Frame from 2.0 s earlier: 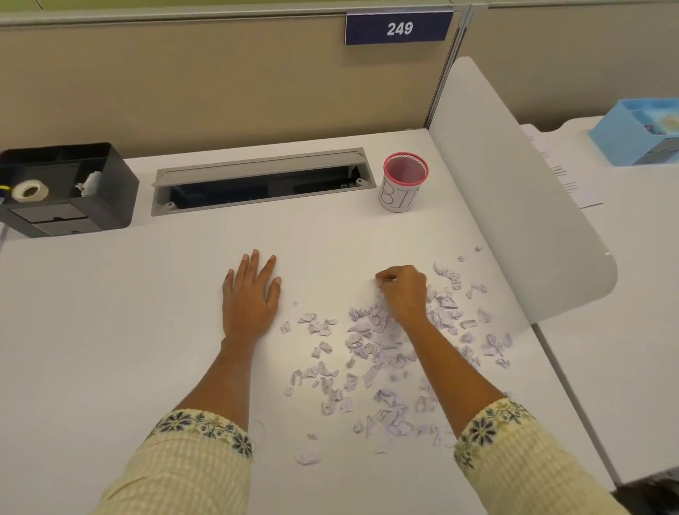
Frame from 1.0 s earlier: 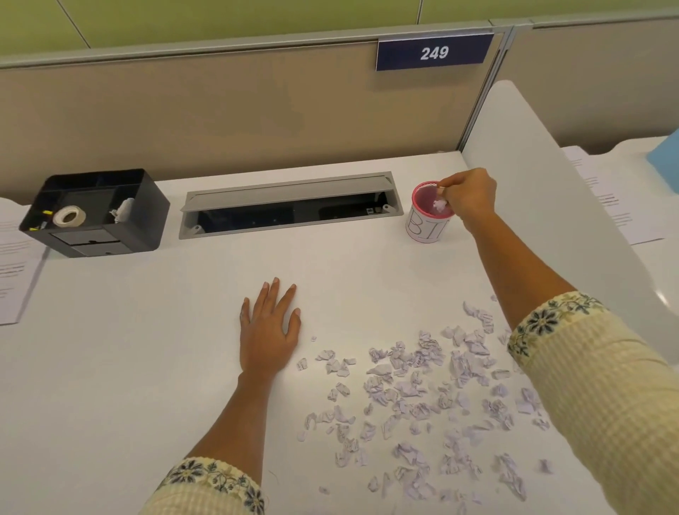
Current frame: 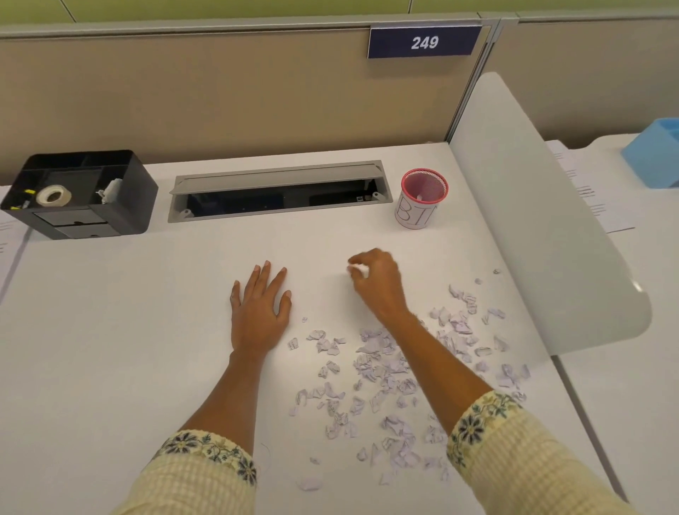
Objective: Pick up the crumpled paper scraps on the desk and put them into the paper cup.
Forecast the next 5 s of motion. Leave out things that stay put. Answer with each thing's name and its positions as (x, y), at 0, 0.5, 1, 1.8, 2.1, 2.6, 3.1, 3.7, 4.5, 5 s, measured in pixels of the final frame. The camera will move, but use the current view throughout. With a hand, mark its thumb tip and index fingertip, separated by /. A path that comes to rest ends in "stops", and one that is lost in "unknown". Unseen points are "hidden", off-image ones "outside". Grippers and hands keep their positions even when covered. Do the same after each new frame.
bunch of crumpled paper scraps: (323, 342) (336, 338) (349, 335) (374, 333) (379, 328) (390, 307) (428, 191) hidden hidden hidden
left hand: (284, 294)/(280, 270) (272, 296)/(272, 271) (275, 310)/(271, 284) (325, 310)/(317, 280) (323, 305)/(312, 277) (330, 288)/(318, 259) stops
right hand: (353, 267)/(350, 261) (288, 341)/(289, 320) (350, 344)/(336, 327) (389, 342)/(369, 324) (390, 325)/(376, 316) (393, 302)/(388, 294) (440, 179)/(432, 172) (427, 171)/(422, 165) (346, 299)/(344, 292) (396, 321)/(392, 319)

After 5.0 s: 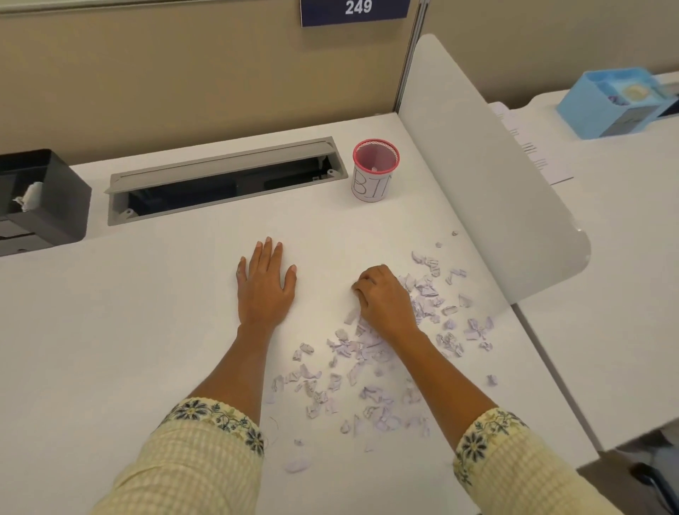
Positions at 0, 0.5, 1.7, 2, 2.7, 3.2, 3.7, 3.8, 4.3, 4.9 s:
bunch of crumpled paper scraps: (426, 262) (426, 262) (368, 286) (376, 285) (385, 262) (378, 155) hidden hidden hidden hidden
left hand: (290, 268)/(276, 244) (290, 268)/(277, 243) (312, 271)/(295, 246) (323, 268)/(305, 242) (324, 263)/(307, 238) stops
right hand: (364, 293)/(360, 292) (428, 243)/(436, 227) (388, 308)/(370, 286) (394, 298)/(376, 286) (379, 253)/(380, 246) (383, 143)/(381, 139) (389, 143)/(380, 138) (404, 147)/(393, 141) (440, 227)/(436, 223) (374, 271)/(386, 262)

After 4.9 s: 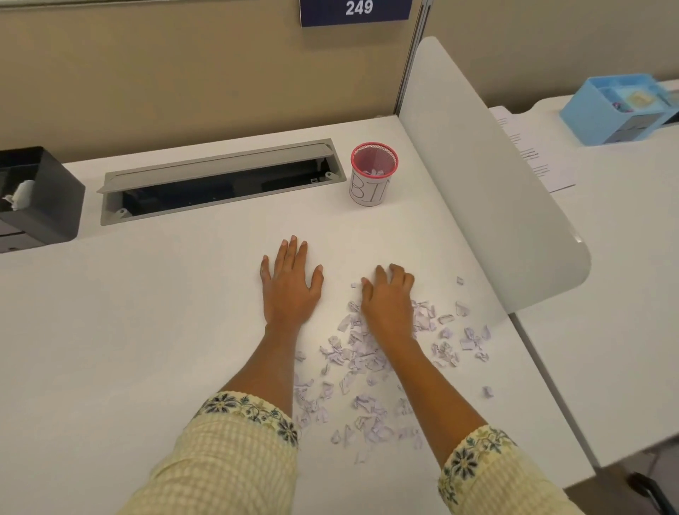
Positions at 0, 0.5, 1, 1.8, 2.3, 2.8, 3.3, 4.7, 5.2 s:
bunch of crumpled paper scraps: (354, 311) (354, 309) (359, 312) (385, 212) (369, 161) hidden hidden hidden hidden
bunch of crumpled paper scraps: hidden hidden hidden (418, 311) (418, 311) (418, 311) (418, 311) (387, 316) (387, 283)
left hand: (316, 267)/(300, 243) (316, 267)/(300, 243) (313, 269)/(301, 245) (313, 268)/(302, 245) (313, 266)/(302, 243) (312, 267)/(302, 244) (311, 272)/(302, 248) (306, 297)/(300, 272) (311, 280)/(299, 258)
right hand: (369, 277)/(381, 268) (337, 319)/(338, 291) (375, 326)/(356, 309) (382, 206)/(381, 197) (372, 148)/(365, 144) (414, 176)/(403, 169) (446, 274)/(437, 261) (399, 323)/(381, 314) (387, 286)/(388, 278)

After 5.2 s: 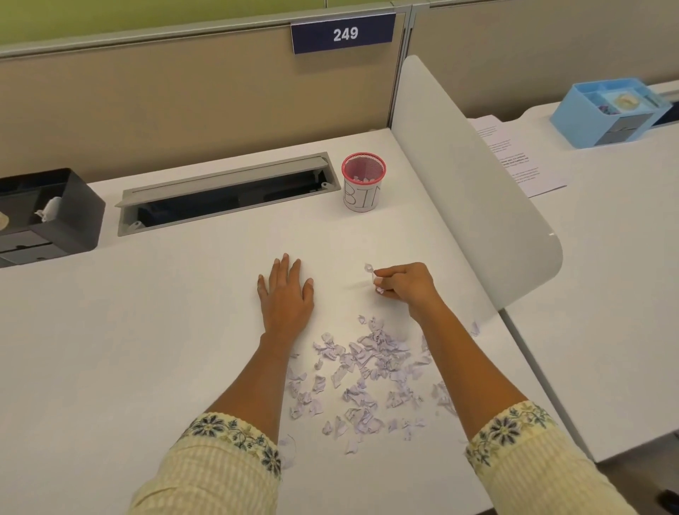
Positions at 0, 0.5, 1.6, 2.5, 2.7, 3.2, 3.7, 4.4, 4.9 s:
bunch of crumpled paper scraps: (377, 281) (377, 206) hidden hidden hidden hidden hidden hidden hidden
bunch of crumpled paper scraps: (377, 334) (377, 334) (377, 334) (371, 335) (370, 335) (360, 326) (353, 310) (368, 258) (379, 160)
left hand: (305, 280)/(295, 261) (310, 275)/(296, 251) (310, 274)/(296, 252) (302, 313)/(294, 285) (300, 313)/(294, 287) (293, 310)/(285, 287) (306, 294)/(299, 271) (323, 268)/(313, 244) (323, 265)/(314, 243)
right hand: (376, 284)/(377, 276) (376, 202)/(375, 195) (375, 210)/(366, 206) (354, 347)/(357, 303) (372, 353)/(356, 311) (376, 331)/(362, 323) (366, 309)/(357, 304) (367, 256)/(362, 252) (378, 157)/(378, 151)

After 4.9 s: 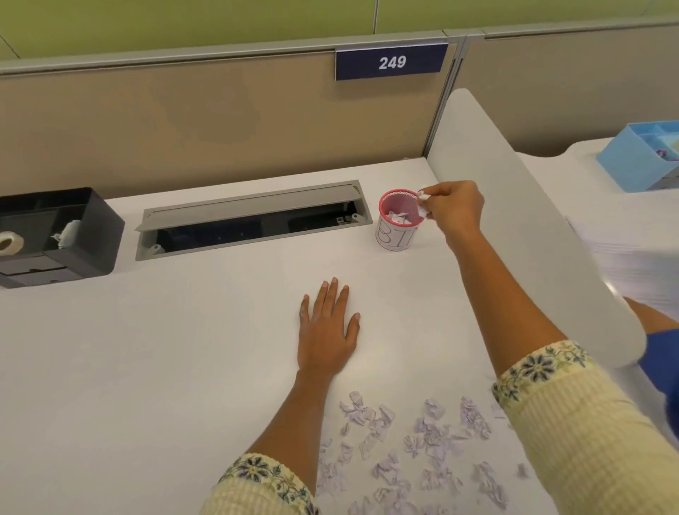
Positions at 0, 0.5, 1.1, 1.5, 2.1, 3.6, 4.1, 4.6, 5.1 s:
bunch of crumpled paper scraps: (423, 204) (398, 209) hidden hidden hidden hidden hidden hidden hidden
bunch of crumpled paper scraps: (380, 423) (380, 423) (380, 423) (380, 423) (358, 402) (369, 407) (397, 370) (422, 318) (408, 206)
bunch of crumpled paper scraps: (356, 410) (356, 410) (356, 410) (356, 410) (343, 405) (358, 407) (365, 373) (385, 331) (386, 314)
left hand: (353, 314)/(344, 286) (353, 313)/(343, 286) (353, 314)/(343, 286) (344, 337)/(343, 308) (340, 402)/(346, 372) (361, 409)/(361, 404) (365, 373)/(367, 368) (385, 330)/(384, 327) (383, 309)/(386, 308)
right hand: (423, 201)/(423, 194) (410, 193)/(403, 187) (420, 273)/(408, 262) (378, 339)/(380, 323) (345, 428)/(351, 376) (384, 409)/(375, 405) (409, 372)/(401, 370) (427, 323)/(421, 322) (411, 205)/(413, 198)

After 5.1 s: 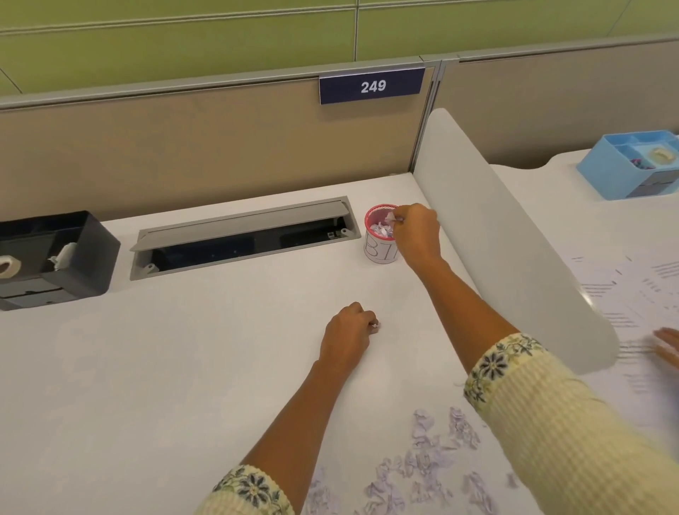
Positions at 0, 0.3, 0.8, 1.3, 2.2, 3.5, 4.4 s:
bunch of crumpled paper scraps: (375, 326) (375, 325) (372, 323) (379, 249) (392, 227) hidden hidden
bunch of crumpled paper scraps: (497, 417) (497, 417) (497, 417) (497, 417) (497, 417) (490, 416) (394, 389)
left hand: (371, 321)/(374, 320) (370, 320)/(372, 321) (371, 323)/(371, 323) (381, 248)/(377, 243) (391, 217)/(390, 208) (357, 365)/(352, 334) (357, 364)/(352, 335)
right hand: (394, 219)/(397, 213) (401, 216)/(396, 206) (397, 306)/(406, 287) (390, 325)/(407, 299) (393, 324)/(407, 299) (458, 388)/(479, 374) (401, 422)/(390, 376)

